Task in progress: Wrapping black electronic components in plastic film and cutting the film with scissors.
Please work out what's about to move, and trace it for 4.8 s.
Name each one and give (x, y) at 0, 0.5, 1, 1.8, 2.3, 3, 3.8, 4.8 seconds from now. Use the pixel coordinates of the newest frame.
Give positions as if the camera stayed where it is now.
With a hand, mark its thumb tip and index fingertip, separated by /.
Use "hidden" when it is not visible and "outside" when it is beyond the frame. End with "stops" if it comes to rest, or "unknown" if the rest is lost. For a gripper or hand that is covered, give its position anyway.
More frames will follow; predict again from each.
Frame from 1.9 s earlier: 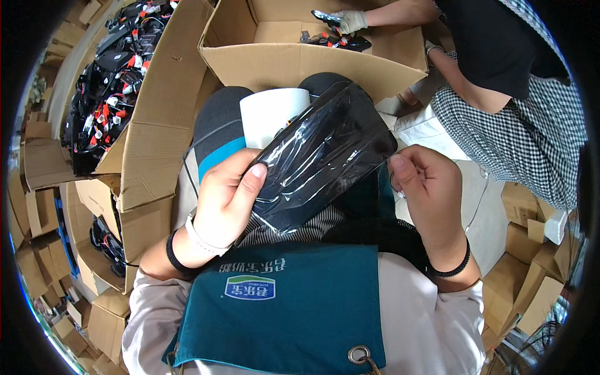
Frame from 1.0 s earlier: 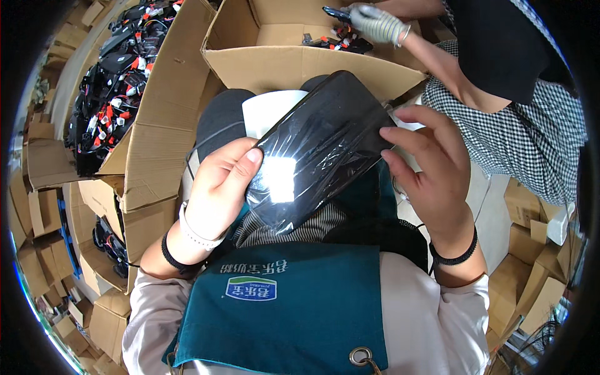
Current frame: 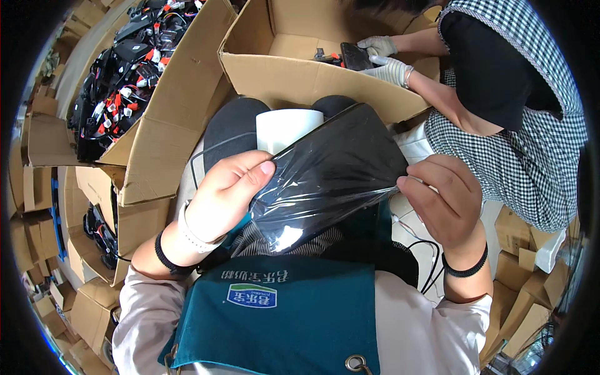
black display unit with cable: (328, 176) (331, 186) (324, 199) (318, 135) (315, 121) (277, 163) (312, 131) (329, 126)
left hand: (267, 164)/(281, 175) (289, 185)/(287, 185) (286, 192)/(287, 189) (302, 150)/(293, 67) (271, 125)/(258, 66) (262, 109)/(269, 98) (294, 138)/(282, 123) (277, 123)/(250, 52)
right hand: (410, 195)/(406, 179) (358, 195)/(387, 114) (360, 181)/(360, 179) (366, 137)/(345, 136) (363, 144)/(347, 133) (336, 126)/(336, 89) (372, 77)/(343, 69) (382, 112)/(360, 99)

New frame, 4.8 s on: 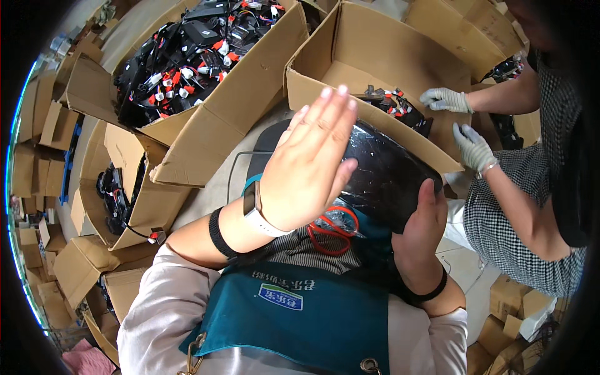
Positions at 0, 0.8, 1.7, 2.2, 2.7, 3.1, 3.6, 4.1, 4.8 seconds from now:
black display unit with cable: (384, 176) (389, 160) (382, 200) (382, 203) (465, 233) (510, 338) hidden (561, 293) hidden
left hand: (345, 163)/(349, 96) (346, 172)/(332, 101) (336, 160)/(350, 133) (338, 207)/(335, 126) (318, 241)/(334, 204) (339, 200)/(351, 166) (243, 315)/(314, 277) (275, 363)/(457, 235) unknown
right hand: (432, 178)/(415, 159) (453, 169)/(434, 155) (449, 204)/(434, 181) (440, 199)/(418, 178) (496, 294)/(517, 260) (491, 359)/(525, 357) unknown

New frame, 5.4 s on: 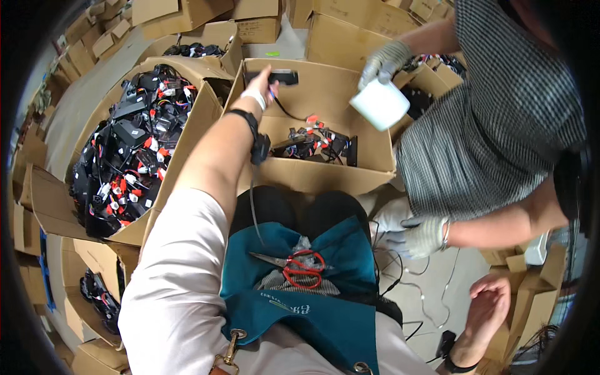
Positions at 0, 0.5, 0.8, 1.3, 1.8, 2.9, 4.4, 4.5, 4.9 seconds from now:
roll of clear plastic film: (381, 103) (381, 103) (381, 103) (381, 103) (381, 103) (381, 103) (381, 103) (381, 103) (293, 227)
left hand: (273, 64)/(277, 73) (262, 59)/(277, 67) (51, 94)/(98, 29) (161, 250)/(179, 212) unknown
right hand: (507, 298)/(488, 291) (520, 333)/(500, 305) unknown

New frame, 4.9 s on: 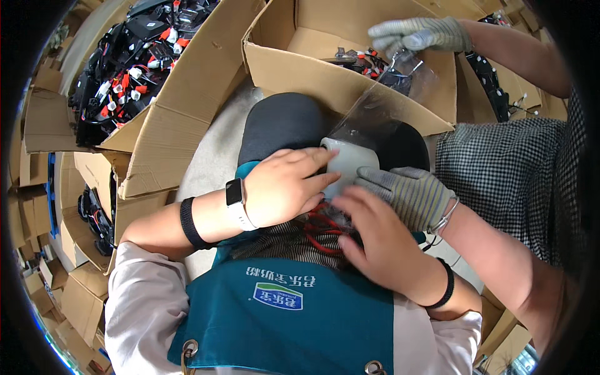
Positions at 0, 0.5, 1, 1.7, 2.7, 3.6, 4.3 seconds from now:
left hand: (314, 193)/(340, 166) (315, 188)/(333, 172) (245, 139)/(250, 113) (262, 226)/(270, 208) (254, 293)/(237, 275) (250, 246)/(242, 242) (235, 208)/(232, 203)
right hand: (345, 240)/(341, 200) (336, 260)/(331, 233) (401, 231)/(397, 210) (418, 221)/(426, 200) (488, 302)/(515, 277) (441, 285)/(433, 272) (448, 257)/(456, 216)

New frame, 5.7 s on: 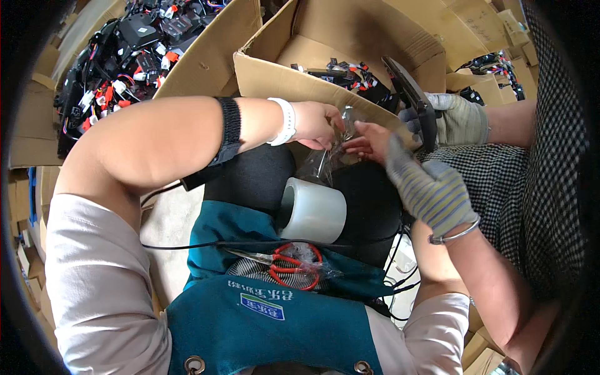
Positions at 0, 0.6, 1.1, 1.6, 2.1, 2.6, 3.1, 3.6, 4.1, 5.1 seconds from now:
roll of clear plastic film: (314, 211) (306, 211) (301, 211) (305, 210) (298, 214) (299, 215) (304, 217) (301, 215) (301, 215) (305, 211)
left hand: (325, 141)/(335, 132) (330, 102)/(325, 103) (339, 87)/(332, 97) (344, 82)/(341, 90) (332, 73)/(325, 77) (340, 92)/(334, 95) (337, 78)/(328, 80) (334, 78)/(336, 80) (334, 73)/(338, 77) (336, 90)/(333, 78)
right hand: (356, 126)/(347, 128) (353, 110)/(341, 119) (312, 156)/(316, 148) (358, 180)/(348, 159) (323, 124)/(312, 124) (319, 125)/(305, 124) (309, 146)/(306, 145) (314, 152)/(310, 149) (312, 156)/(307, 152) (357, 166)/(351, 157)

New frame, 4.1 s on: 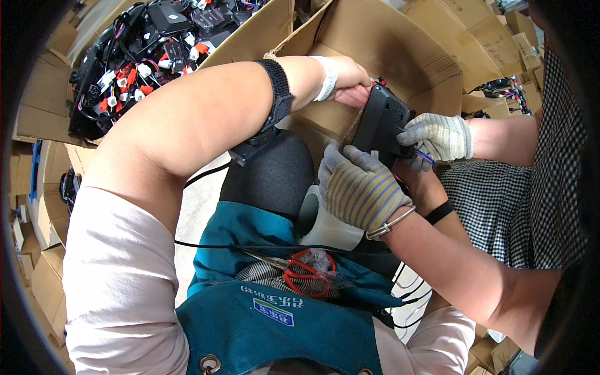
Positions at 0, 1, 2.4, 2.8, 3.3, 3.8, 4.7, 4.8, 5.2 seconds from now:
red-handled scissors: (294, 268) (294, 268) (294, 268) (294, 268) (294, 264) (307, 284) (384, 326) (432, 302) (413, 234)
left hand: (370, 86)/(374, 91) (370, 103)/(366, 92) (363, 120)/(350, 109) (347, 148)/(331, 136) (346, 153)/(340, 136) (288, 287)/(297, 279) (339, 246)/(349, 215) (332, 180)/(326, 154) (365, 154)/(356, 145)
right hand: (344, 164)/(340, 159) (385, 178)/(379, 169) (325, 300)/(322, 287) (325, 296)/(318, 282) (316, 288)/(307, 274) (338, 308)/(339, 279) (396, 338)/(391, 319) (424, 314)/(430, 293) (404, 247)/(423, 235)

